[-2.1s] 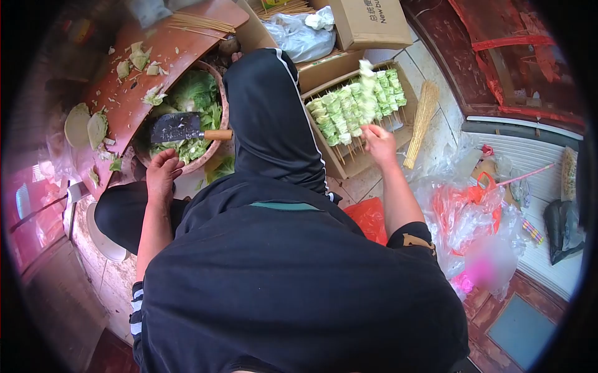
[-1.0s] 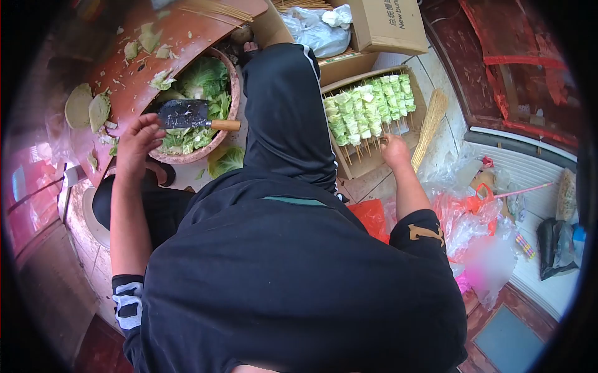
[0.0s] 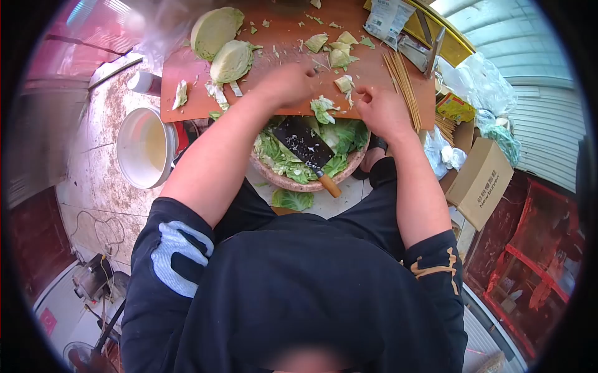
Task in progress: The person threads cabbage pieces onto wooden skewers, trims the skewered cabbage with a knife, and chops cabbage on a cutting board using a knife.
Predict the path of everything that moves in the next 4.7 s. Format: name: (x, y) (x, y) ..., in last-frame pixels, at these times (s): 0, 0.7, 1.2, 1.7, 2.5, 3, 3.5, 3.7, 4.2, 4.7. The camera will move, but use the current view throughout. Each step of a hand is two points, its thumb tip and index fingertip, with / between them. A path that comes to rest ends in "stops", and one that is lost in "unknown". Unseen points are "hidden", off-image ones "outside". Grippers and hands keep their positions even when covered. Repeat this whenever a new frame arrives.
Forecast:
pale cabbage wedge: (232, 62) (232, 62) (235, 62) (247, 71) (293, 85) stops
left hand: (309, 89)/(308, 72) (289, 76)/(287, 61) (236, 65)/(223, 70) (250, 65)/(233, 65) (293, 90)/(290, 78) (288, 92)/(290, 78) (288, 93)/(291, 77) (288, 93)/(290, 76) (288, 90)/(290, 77) (290, 80)/(290, 75)
right hand: (362, 102)/(362, 94) (353, 105)/(357, 96) (333, 118)/(335, 108) (329, 122)/(330, 112) (302, 98)/(305, 82) (297, 101)/(302, 82) (294, 96)/(305, 80) (297, 94)/(306, 80) (298, 101)/(298, 79) (299, 101)/(299, 79)

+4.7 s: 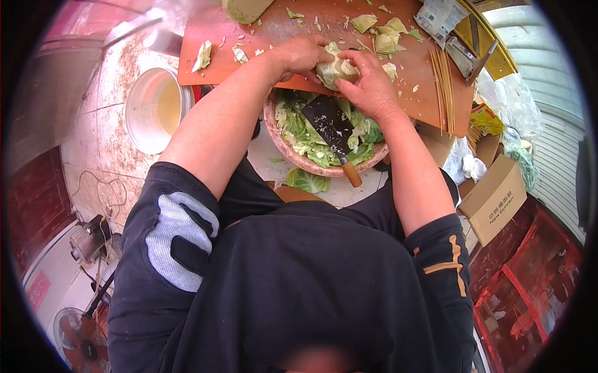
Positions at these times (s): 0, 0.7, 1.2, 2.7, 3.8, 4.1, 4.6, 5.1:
pale cabbage wedge: (335, 68) (342, 70) (343, 70) (350, 75) (349, 70) (339, 57) (302, 36) (289, 39)
small pale cabbage heart piece: hidden hidden hidden hidden hidden (354, 62) (326, 78) (345, 114)
left hand: (334, 57)/(332, 51) (337, 67)/(340, 47) (339, 68)/(343, 47) (344, 63)/(341, 47) (341, 63)/(342, 47) (325, 44)/(327, 27) (286, 16)/outside outside
right hand: (341, 82)/(344, 58) (345, 73)/(354, 63) (349, 70)/(356, 64) (359, 71)/(359, 66) (358, 78)/(360, 64) (372, 64)/(374, 52) (347, 83)/(346, 67) (349, 174)/(352, 165)

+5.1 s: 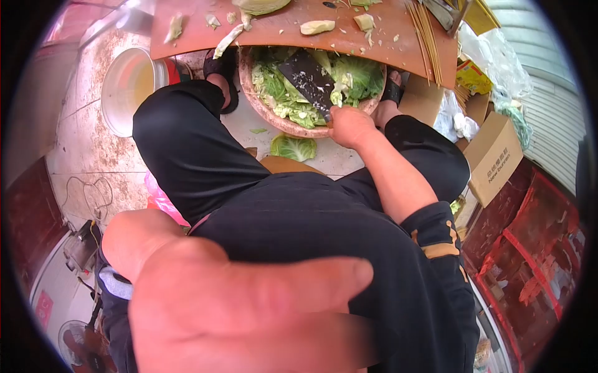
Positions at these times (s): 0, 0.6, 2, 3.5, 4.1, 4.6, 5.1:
cleaver with wooden handle: (312, 86) (313, 88) (335, 41) (318, 38) (338, 24) (368, 21) (385, 23)
pale cabbage wedge: (262, 5) (262, 5) (262, 5) (262, 5) (262, 5) outside (278, 2)
small pale cabbage heart piece: (318, 27) (318, 27) (322, 27) (313, 29) (353, 16) (383, 13) (398, 16)
left hand: outside/(386, 369) (361, 312)/(367, 276) (311, 29)/(308, 21) (298, 25)/(291, 20) (312, 41)/(307, 32) outside outside
right hand: (335, 129)/(338, 121) (333, 135)/(326, 127) (349, 89)/(355, 70) (343, 81)/(343, 66) (358, 69)/(357, 56) (377, 59)/(379, 51) (389, 62)/(392, 57)

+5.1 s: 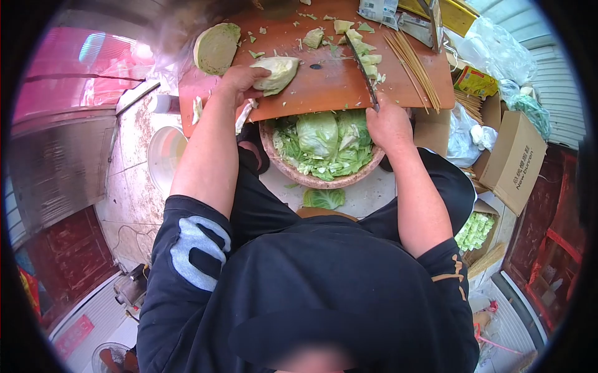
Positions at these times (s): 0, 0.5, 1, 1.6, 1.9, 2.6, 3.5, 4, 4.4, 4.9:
cleaver with wooden handle: (363, 71) (332, 79) (333, 77) (326, 74) (332, 71) (324, 75) (346, 70) (346, 70) (320, 82) (314, 85)
pale cabbage wedge: (274, 75) (300, 77) stops
green cabbage tip chunk: hidden hidden hidden hidden (327, 66) (327, 65) (348, 58) stops
left hand: (271, 72)/(265, 72) (301, 71)/(290, 70) (302, 70)/(290, 68) (296, 79)/(289, 73) (294, 78)/(289, 77) (294, 81)/(289, 77) (295, 80)/(287, 76) (296, 79)/(289, 76) (295, 79)/(289, 78) (298, 79)/(288, 81)
right hand: (372, 111)/(377, 102) (348, 120)/(354, 103) (354, 115)/(354, 109) (348, 112)/(348, 108) (354, 111)/(356, 106) (350, 116)/(349, 111) (365, 110)/(368, 103) (366, 111)/(368, 105) (344, 124)/(348, 112) (341, 130)/(344, 120)

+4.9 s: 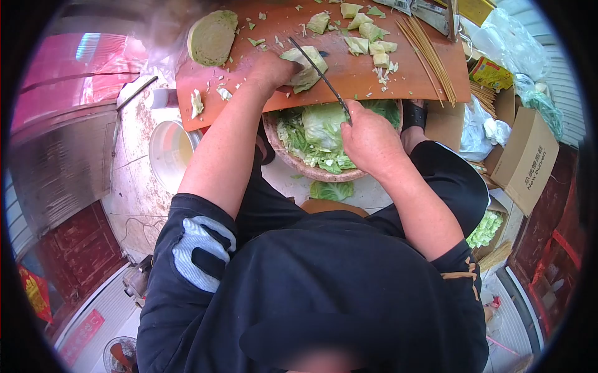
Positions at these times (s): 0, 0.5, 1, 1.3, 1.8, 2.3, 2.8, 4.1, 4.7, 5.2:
cleaver with wooden handle: (320, 76) (312, 65) (308, 63) (320, 58) (350, 63) (341, 69) (343, 67) (335, 60) (347, 48) (373, 31)
pale cabbage wedge: (303, 68) (302, 68) (262, 67) stops
short cabbage slice: hidden hidden (313, 60) (313, 60) (325, 59) (324, 60) (321, 62) (333, 52) (343, 67) (359, 58)
left hand: (302, 68)/(292, 70) (301, 70)/(291, 67) (260, 67)/(252, 64) (293, 50)/(277, 45) (320, 64)/(319, 55) (320, 65)/(307, 58) (318, 63)/(312, 65) (326, 58)/(319, 58) (341, 57)/(336, 65) (352, 49)/(354, 63)
right hand: (351, 127)/(354, 115) (345, 111)/(343, 104) (341, 111)/(339, 103) (347, 111)/(348, 99) (369, 113)/(375, 99) (368, 119)/(369, 108) (359, 113)/(363, 103) (370, 104)/(368, 99) (381, 95)/(383, 91) (391, 85)/(394, 75)

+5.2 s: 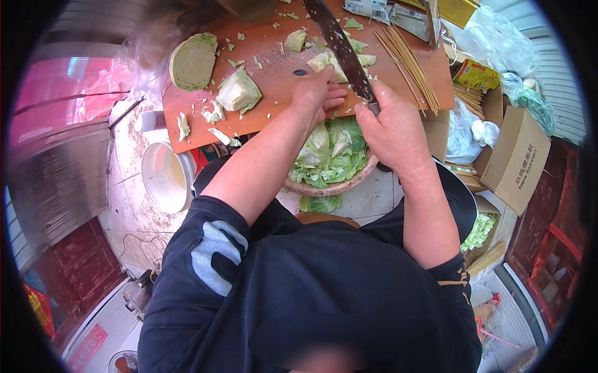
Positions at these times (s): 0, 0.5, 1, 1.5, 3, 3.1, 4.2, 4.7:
cleaver with wooden handle: (344, 51) (337, 66) (281, 97) (272, 105) (269, 93) (269, 94) (293, 83) (287, 74)
pale cabbage wedge: (238, 91) (238, 91) (245, 91) (267, 91) (254, 100) (253, 100) hidden hidden
thick cabbage slice: hidden hidden hidden hidden (279, 84) (279, 84) (285, 64) (285, 63)
left hand: (329, 66)/(333, 80) (239, 69)/(232, 61) (239, 99)/(232, 90) (266, 90)/(254, 91) (251, 98)/(244, 94) (249, 97)/(240, 91) (282, 74)/(269, 66) (280, 75)/(270, 65)
right hand: (363, 107)/(367, 95) (357, 123)/(364, 106) (314, 141)/(322, 131) (309, 148)/(315, 138) (309, 132)/(307, 123) (308, 132)/(307, 124) (326, 130)/(330, 122) (324, 114)/(322, 109)

